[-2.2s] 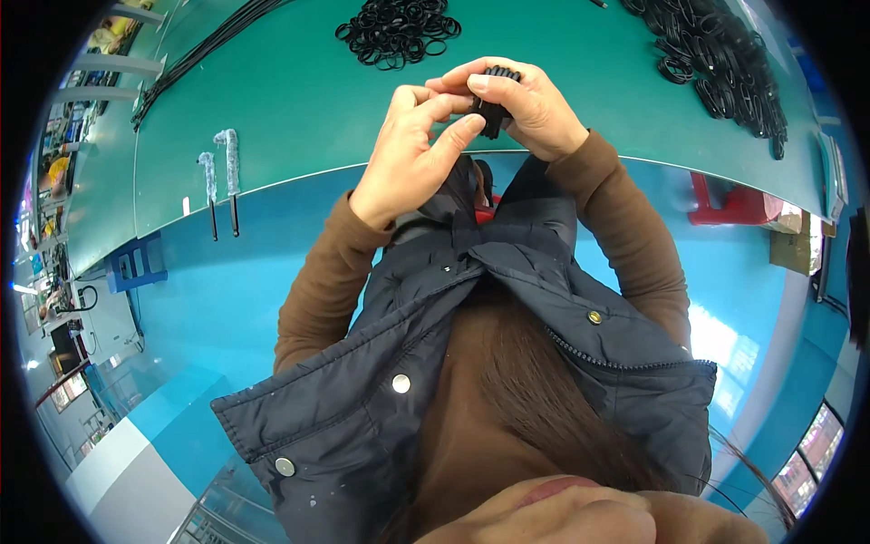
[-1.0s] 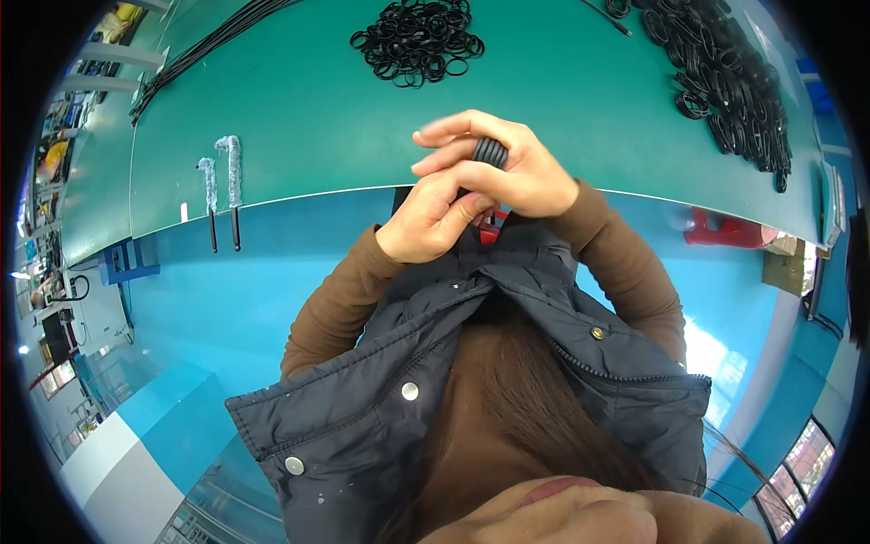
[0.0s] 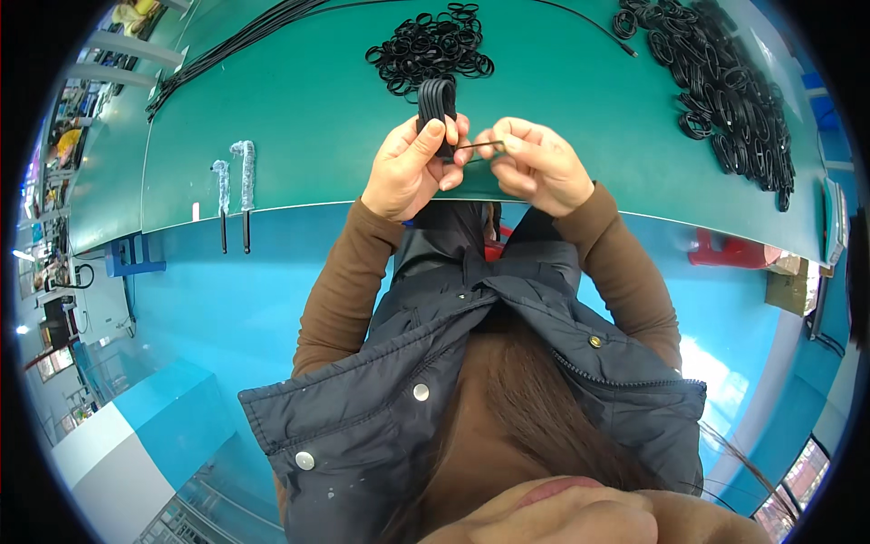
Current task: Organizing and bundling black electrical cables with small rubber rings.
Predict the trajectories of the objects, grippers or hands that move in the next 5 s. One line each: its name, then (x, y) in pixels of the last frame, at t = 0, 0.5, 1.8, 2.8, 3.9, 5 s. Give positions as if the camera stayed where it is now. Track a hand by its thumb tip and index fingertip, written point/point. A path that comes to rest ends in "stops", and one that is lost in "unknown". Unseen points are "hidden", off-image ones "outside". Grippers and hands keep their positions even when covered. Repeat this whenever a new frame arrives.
black cable: (436, 116) (473, 141) (512, 152) (576, 155) hidden hidden
black cable: (374, 3) (374, 3) (374, 3) (374, 3) outside (608, 118)
small black rubber ring: (477, 144) (518, 135) hidden hidden hidden hidden
left hand: (436, 127)/(451, 138) (474, 161)/(481, 169) (488, 169)/(496, 172) (561, 186)/(564, 188) (358, 21)/(360, 6) outside/(257, 0)
right hand: (504, 148)/(493, 152) (530, 158)/(501, 116) (502, 137)/(507, 143) (570, 155)/(571, 150) (501, 4)/(504, 4) (729, 288)/(737, 276)

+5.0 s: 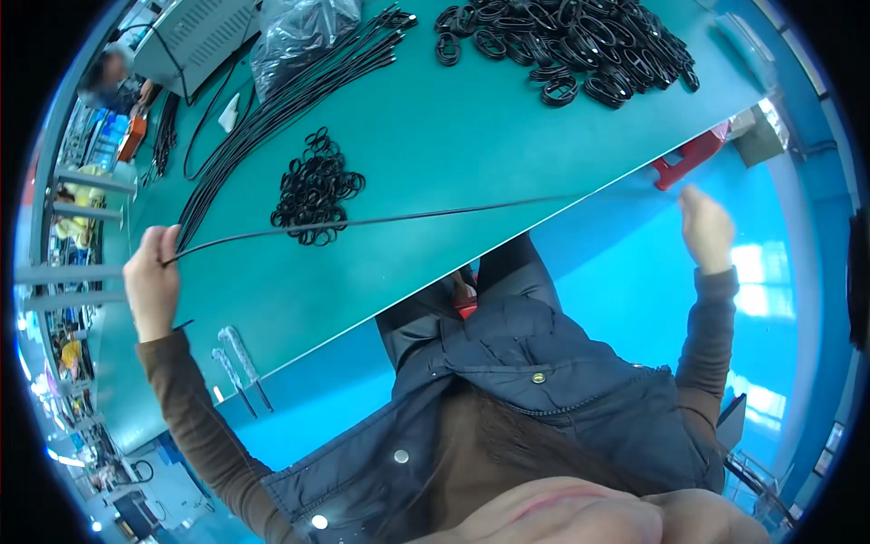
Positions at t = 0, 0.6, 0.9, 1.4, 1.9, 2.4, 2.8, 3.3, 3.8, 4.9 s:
black cable: (411, 216) (370, 285) (387, 303) (409, 322) (390, 324) (365, 317) (361, 332) (377, 310) (323, 305) (351, 301)
left hand: (169, 233)/(167, 232) (388, 309)/(403, 326) (452, 347)/(480, 371) (404, 286)/(425, 255) (361, 268)/(381, 225) (339, 287)/(377, 238) (345, 268)/(365, 232) (392, 284)/(396, 245) (325, 268)/(329, 222) (374, 271)/(367, 229)
right hand: (680, 208)/(681, 192) (425, 207)/(421, 206) (407, 216)/(404, 215) (447, 282)/(439, 282) (477, 320)/(469, 312) (463, 309)/(461, 313) (473, 295)/(459, 291) (440, 258)/(432, 255) (479, 307)/(467, 297) (469, 305)/(457, 300)

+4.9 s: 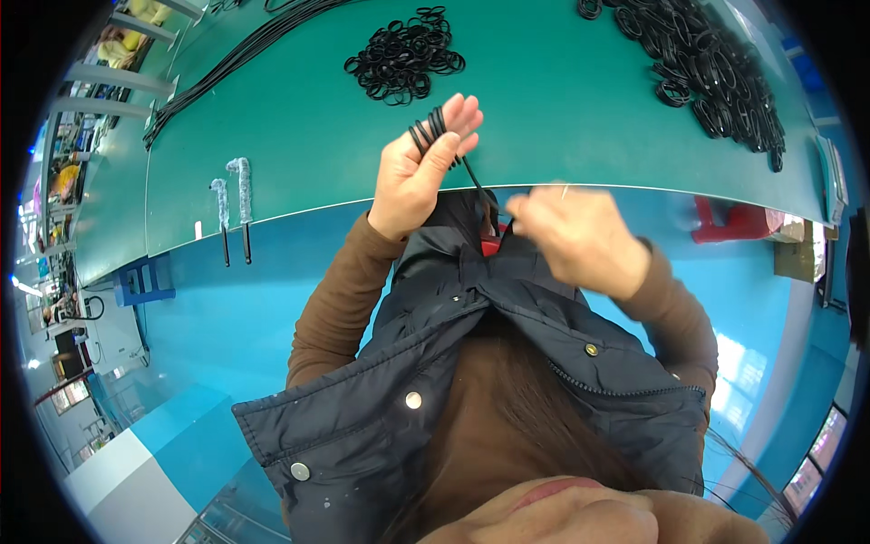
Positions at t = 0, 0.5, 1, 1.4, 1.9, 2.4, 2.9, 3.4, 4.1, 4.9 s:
black cable: (435, 136) (475, 160) (471, 156) (473, 160) (485, 155) (487, 146) (491, 147) (486, 157) (506, 124) (495, 143)
left hand: (454, 137)/(465, 96) (491, 181)/(514, 149) (484, 174)/(508, 142) (491, 175)/(517, 146) (498, 173)/(514, 170) (498, 173)/(507, 165) (497, 159)/(507, 135) (474, 166)/(498, 148) (489, 159)/(497, 144) (483, 178)/(498, 169)
right hand: (529, 221)/(521, 209) (508, 119)/(469, 133) (521, 120)/(478, 118) (522, 109)/(468, 120) (507, 128)/(457, 146) (465, 154)/(460, 150) (466, 127)/(464, 146) (466, 140)/(464, 155) (479, 124)/(483, 110) (464, 146)/(468, 132)

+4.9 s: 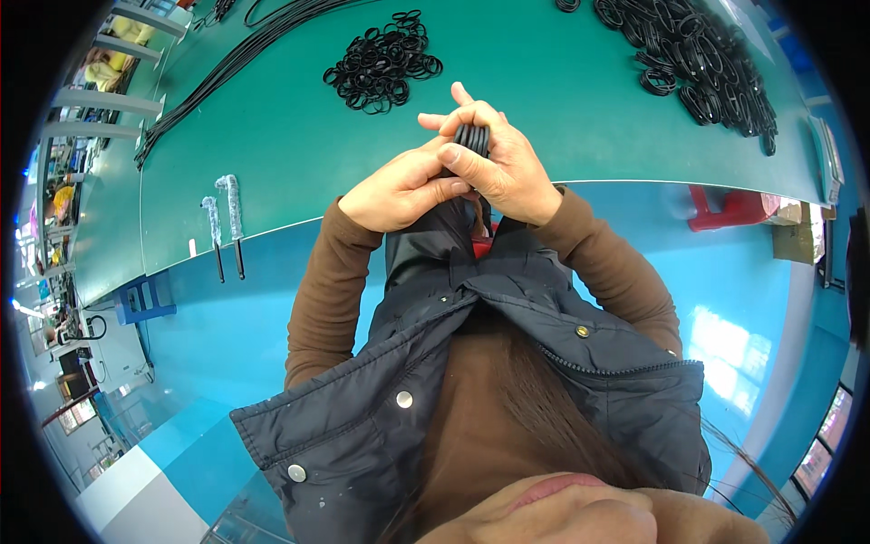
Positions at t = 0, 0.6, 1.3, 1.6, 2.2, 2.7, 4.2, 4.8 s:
black cable: (472, 147) (473, 145) (467, 145) (465, 150) (373, 121) (355, 60) (423, 46) (407, 55)
small black rubber ring: hidden hidden hidden hidden hidden (458, 22) (454, 72) (462, 79)
left hand: (462, 184)/(478, 173) (475, 174)/(485, 170) (471, 179)/(484, 166) (470, 183)/(482, 172) (384, 141)/(401, 137) (366, 72)/(383, 64) (415, 49)/(435, 52) (415, 65)/(431, 67)
right hand: (439, 154)/(444, 139) (446, 154)/(444, 130) (440, 155)/(428, 121) (439, 155)/(427, 140) (434, 17)/(425, 7) (455, 21)/(456, 27) (472, 66)/(470, 75) (475, 80)/(469, 86)

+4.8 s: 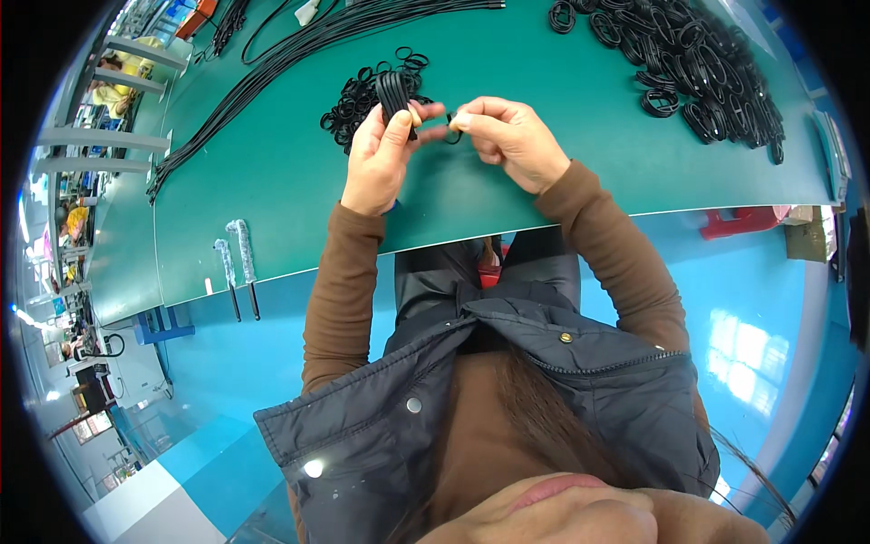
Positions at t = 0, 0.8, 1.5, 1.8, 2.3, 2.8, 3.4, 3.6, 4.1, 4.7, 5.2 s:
black cable: (396, 103) (425, 124) (454, 136) (407, 130) (455, 135) (451, 135) (462, 139) (465, 144) (473, 148) (455, 141) (515, 138)
small black rubber ring: (453, 125) (455, 153) (458, 155) (456, 149) (452, 138) (447, 135) (459, 139) (464, 144) (472, 151) (452, 148) hidden
left hand: (404, 114)/(421, 114) (412, 128)/(435, 129) (454, 161)/(468, 165) (408, 147)/(427, 144) (451, 157)/(462, 147) (461, 166)/(451, 152) (457, 173)/(452, 154) (450, 171)/(457, 157) (455, 167)/(463, 158) (470, 173)/(450, 149) (512, 174)/(502, 146)
right hand: (466, 125)/(461, 132) (484, 143)/(456, 136) (481, 148)/(442, 127) (490, 127)/(474, 118) (465, 116)/(451, 113) (467, 119)/(463, 120) (478, 124)/(467, 123) (480, 126)/(466, 124) (481, 131)/(464, 126) (484, 133)/(465, 121) (524, 138)/(523, 102)

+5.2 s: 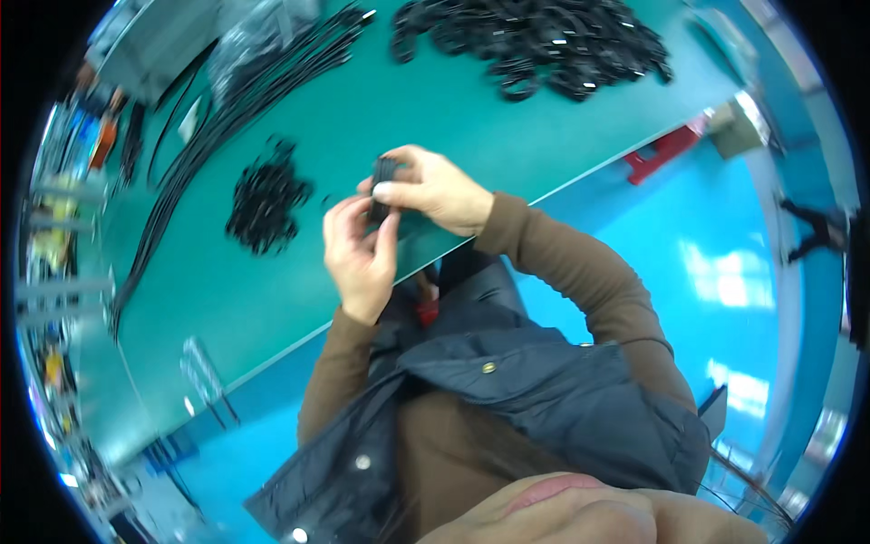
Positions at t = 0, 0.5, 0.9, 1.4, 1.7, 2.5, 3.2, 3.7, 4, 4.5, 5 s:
black cable: (383, 189) outside hidden hidden hidden hidden hidden hidden hidden hidden hidden
black cable: hidden hidden hidden hidden hidden (169, 30) (447, 255) (338, 321) (315, 327) (341, 321) (358, 329)
left hand: (393, 222)/(374, 202) (299, 276)/(291, 266) (190, 210)/(186, 205) (164, 207)/(165, 207) (142, 204)/(140, 201) (99, 247)/(97, 242) (331, 370)/(374, 405) (354, 422)/(421, 412) (232, 316)/(254, 268) (329, 343)/(389, 315) (333, 317)/(358, 281)
right hand: (389, 186)/(383, 150) outside (584, 3)/(583, 1) (292, 59)/(291, 55) (175, 161)/(172, 152) unknown

